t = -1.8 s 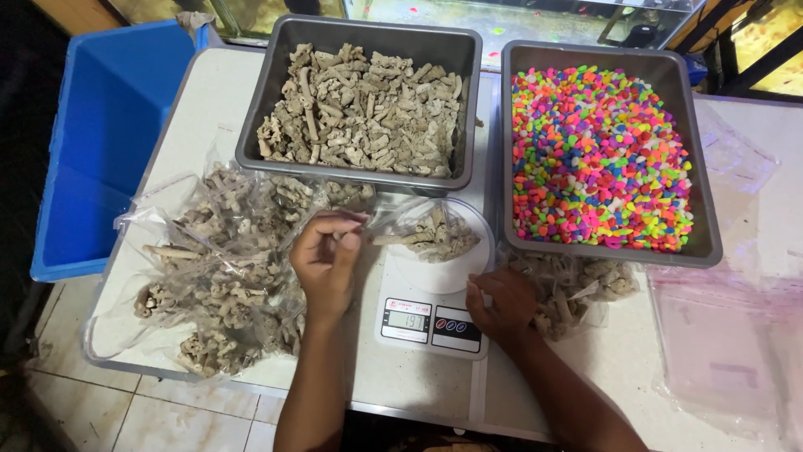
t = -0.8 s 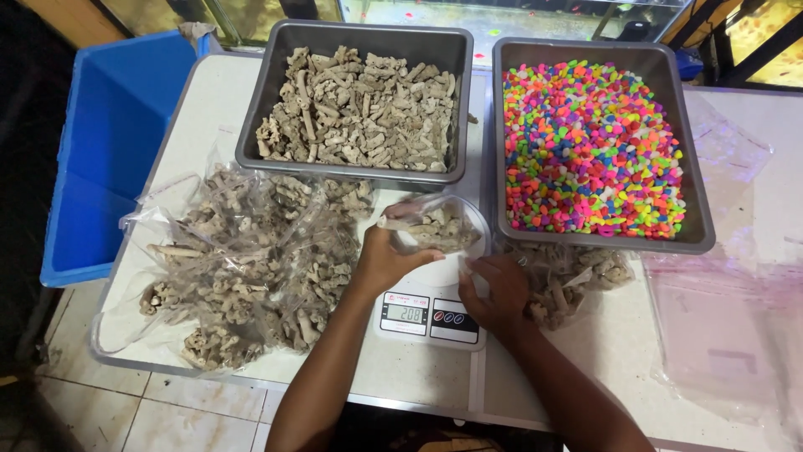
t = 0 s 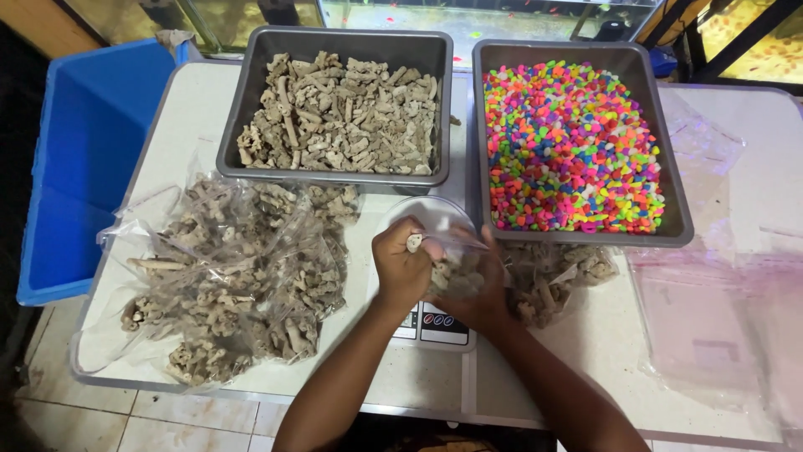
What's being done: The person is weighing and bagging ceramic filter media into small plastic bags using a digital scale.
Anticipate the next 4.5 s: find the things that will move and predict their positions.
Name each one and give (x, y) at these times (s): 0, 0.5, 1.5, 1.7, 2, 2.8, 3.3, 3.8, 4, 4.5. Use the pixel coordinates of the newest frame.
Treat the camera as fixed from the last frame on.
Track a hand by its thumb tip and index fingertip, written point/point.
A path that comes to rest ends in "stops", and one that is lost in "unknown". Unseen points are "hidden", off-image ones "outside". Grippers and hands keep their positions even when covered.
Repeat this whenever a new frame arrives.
clear bag filled with ceramic media: (452, 267) (449, 262) (463, 341) (486, 365) (544, 360) (608, 297) (606, 303) (603, 299) stops
left hand: (448, 236)/(424, 249) (449, 315)/(442, 249) (479, 382)/(462, 340) (497, 404)/(494, 360) (499, 422)/(487, 345) (382, 343)/(369, 317) (385, 344)/(373, 319) (389, 344)/(376, 320) stops
right hand: (420, 300)/(472, 233) (452, 288)/(456, 258) (458, 385)/(483, 329) (472, 408)/(495, 344) (536, 392)/(562, 353) (594, 312)/(623, 280) (563, 330)/(648, 326) (542, 338)/(633, 310) (538, 336)/(610, 323) (505, 312)/(546, 329)

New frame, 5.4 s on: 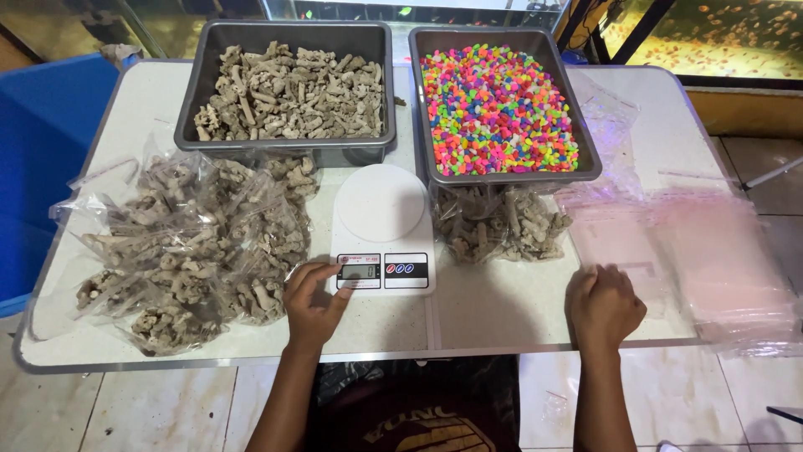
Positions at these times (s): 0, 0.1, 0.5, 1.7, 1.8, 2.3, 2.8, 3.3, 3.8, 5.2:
empty clear plastic bag: (614, 251) (613, 251) (569, 259) (399, 302) (408, 305) (400, 315) (414, 318) (407, 311) (413, 301) (391, 290)
left hand: (351, 284)/(341, 265) (350, 284)/(340, 265) (351, 287)/(343, 272) (402, 322)/(407, 311) (401, 317)/(398, 298) (377, 298)/(381, 298) (403, 326)/(399, 312) (365, 295)/(369, 295) (393, 311)/(382, 292) (359, 280)/(357, 277)
right hand: (596, 273)/(596, 277) (598, 272)/(596, 280) (573, 301)/(557, 302) (432, 297)/(432, 292) (443, 289)/(443, 288) (432, 294)/(428, 289) (458, 286)/(447, 297) (468, 282)/(457, 291) (466, 284)/(470, 282) (434, 291)/(434, 274)

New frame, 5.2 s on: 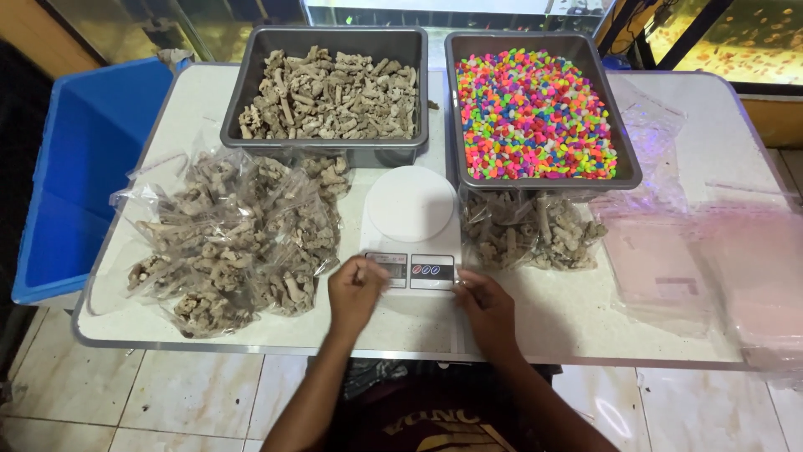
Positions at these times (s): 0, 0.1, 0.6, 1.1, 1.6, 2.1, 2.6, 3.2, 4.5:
left hand: (386, 272)/(385, 270) (407, 282)/(393, 261) (383, 268)/(390, 267) (373, 253)/(381, 272) (366, 252)/(381, 266) (356, 253)/(377, 264) (397, 278)/(374, 240) (384, 263)/(387, 262) (367, 254)/(374, 262)
right hand: (460, 288)/(461, 272) (455, 282)/(460, 265) (459, 264)/(457, 259) (458, 274)/(454, 256) (456, 269)/(447, 260) (446, 273)/(439, 267) (456, 268)/(450, 259) (462, 261)/(450, 253) (442, 281)/(441, 259)

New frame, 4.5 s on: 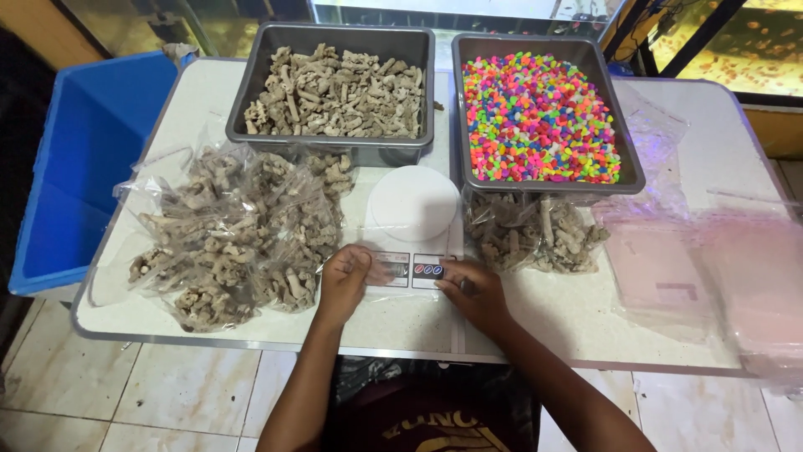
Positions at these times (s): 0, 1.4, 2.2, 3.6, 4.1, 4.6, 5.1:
left hand: (368, 251)/(375, 259) (376, 257)/(381, 269) (400, 289)/(395, 270) (402, 293)/(396, 287) (388, 265)/(372, 250) (387, 302)/(366, 225) (364, 267)/(369, 227)
right hand: (442, 280)/(442, 258) (458, 268)/(450, 252) (453, 269)/(448, 260) (440, 286)/(443, 275) (437, 291)/(437, 292) (428, 292)/(431, 292) (429, 306)/(417, 294)

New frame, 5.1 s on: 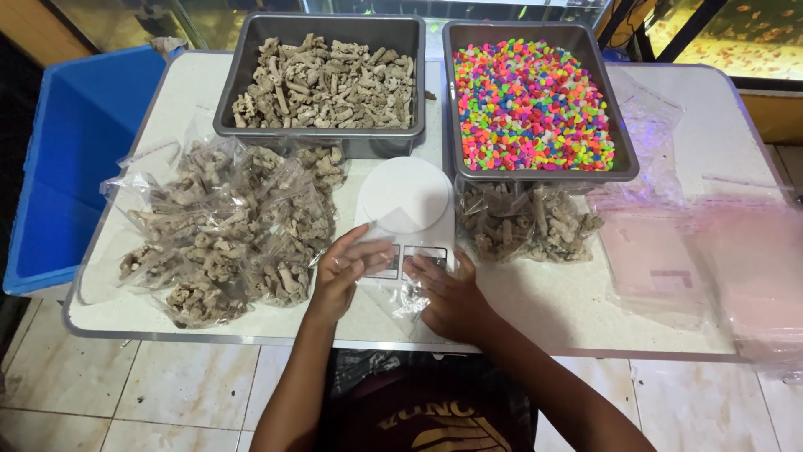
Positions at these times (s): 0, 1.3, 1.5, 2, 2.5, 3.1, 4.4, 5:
empty clear plastic bag: (400, 255) (403, 243) (405, 241) (402, 240) (402, 239) stops
left hand: (358, 263)/(363, 222) (365, 248)/(365, 229) (366, 249)/(359, 228) (363, 249)/(349, 233) (375, 246)/(375, 238) (349, 238)/(353, 240) (360, 244)/(361, 251) (359, 242)/(361, 248)
right hand: (425, 300)/(413, 288) (414, 323)/(399, 289) (409, 320)/(397, 287) (401, 326)/(396, 277) (400, 331)/(398, 276) (410, 301)/(410, 279) (417, 287)/(401, 279) (415, 284)/(406, 277)

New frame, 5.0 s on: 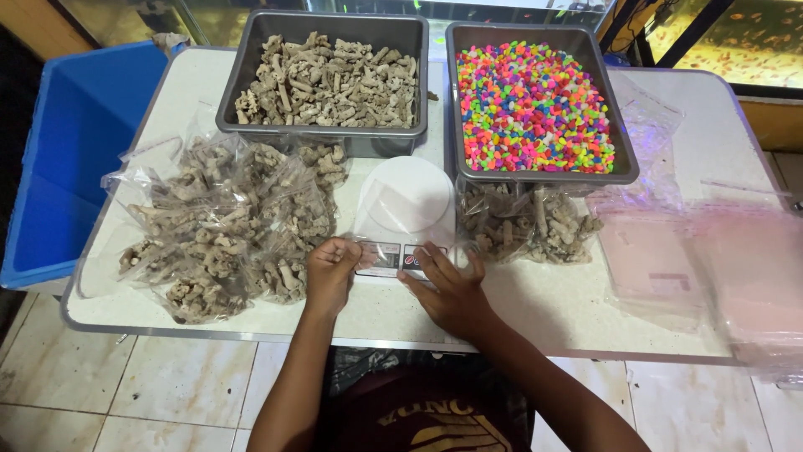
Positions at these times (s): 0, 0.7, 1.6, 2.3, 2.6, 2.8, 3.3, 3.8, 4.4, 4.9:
empty clear plastic bag: (400, 234) (403, 225) (410, 190) (401, 183) (400, 181) (398, 182) (398, 183) (402, 186) (397, 184) (401, 176)
small ceramic media piece: hidden hidden hidden hidden hidden hidden hidden (405, 127) (385, 202) (393, 175)
left hand: (359, 241)/(360, 248) (368, 241)/(357, 229) (433, 247)/(401, 176) (421, 227)/(362, 153) (416, 227)/(349, 157) (416, 229)/(347, 159) (415, 231)/(343, 163) (418, 228)/(348, 166) (421, 222)/(357, 161) (422, 220)/(355, 154)
right hand: (414, 285)/(405, 277) (416, 278)/(410, 271) (437, 166)/(427, 172) (417, 112)/(419, 137) (399, 86)/(399, 92) (405, 117)/(409, 116) (394, 109)/(392, 109) (402, 126)/(410, 118) (402, 165)/(406, 161) (423, 148)/(416, 138)

